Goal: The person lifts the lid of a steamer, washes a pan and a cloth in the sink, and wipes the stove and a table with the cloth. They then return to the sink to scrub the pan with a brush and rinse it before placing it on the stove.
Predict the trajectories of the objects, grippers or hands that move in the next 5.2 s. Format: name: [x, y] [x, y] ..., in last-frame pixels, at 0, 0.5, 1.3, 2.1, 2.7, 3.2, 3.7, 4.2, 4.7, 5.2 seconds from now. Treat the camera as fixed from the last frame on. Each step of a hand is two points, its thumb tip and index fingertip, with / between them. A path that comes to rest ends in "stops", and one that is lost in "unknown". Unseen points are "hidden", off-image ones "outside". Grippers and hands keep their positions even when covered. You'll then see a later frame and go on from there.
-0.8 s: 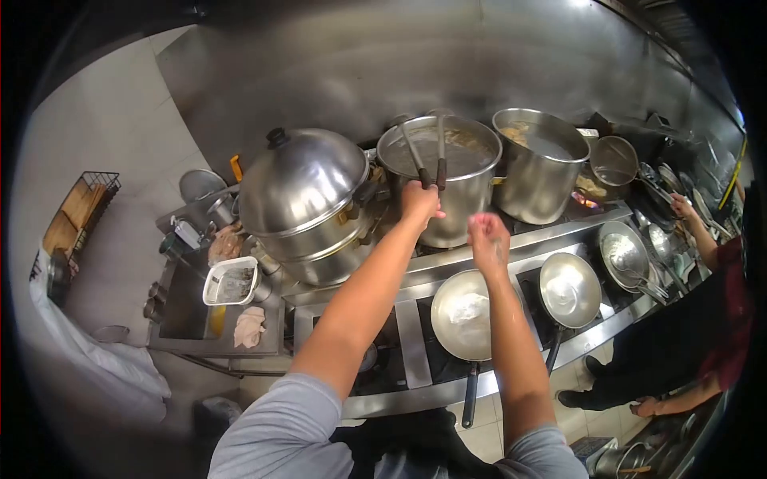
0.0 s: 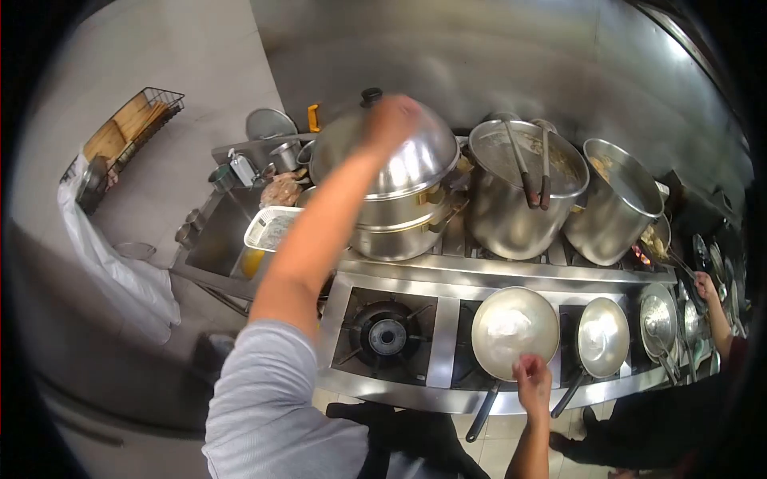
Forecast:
left hand: [417, 112]/[419, 110] [382, 87]/[370, 86] [394, 88]/[397, 97] outside outside unknown
right hand: [518, 361]/[523, 359] [439, 429]/[447, 431] [406, 478]/outside outside outside outside outside outside outside outside

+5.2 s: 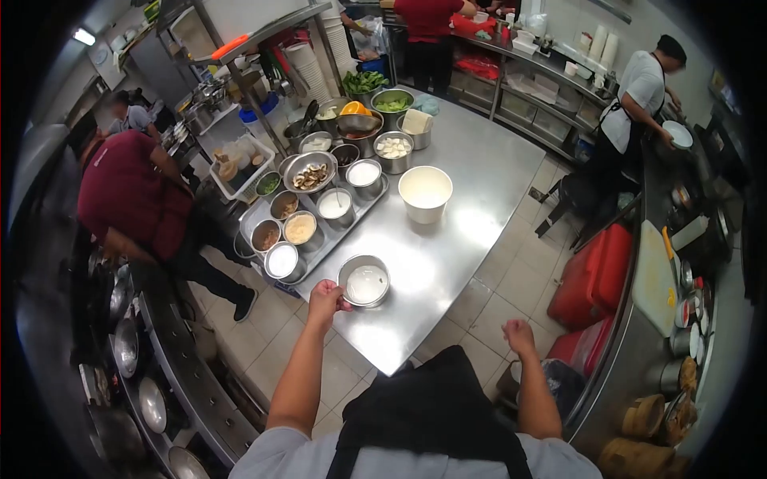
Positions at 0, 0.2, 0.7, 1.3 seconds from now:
left hand: [341, 284]/[337, 285] [331, 281]/[327, 283] [401, 212]/[395, 211] [430, 208]/[424, 211]
right hand: [504, 325]/[508, 325] [488, 246]/[495, 241] [415, 111]/[427, 101] [414, 119]/[420, 110]

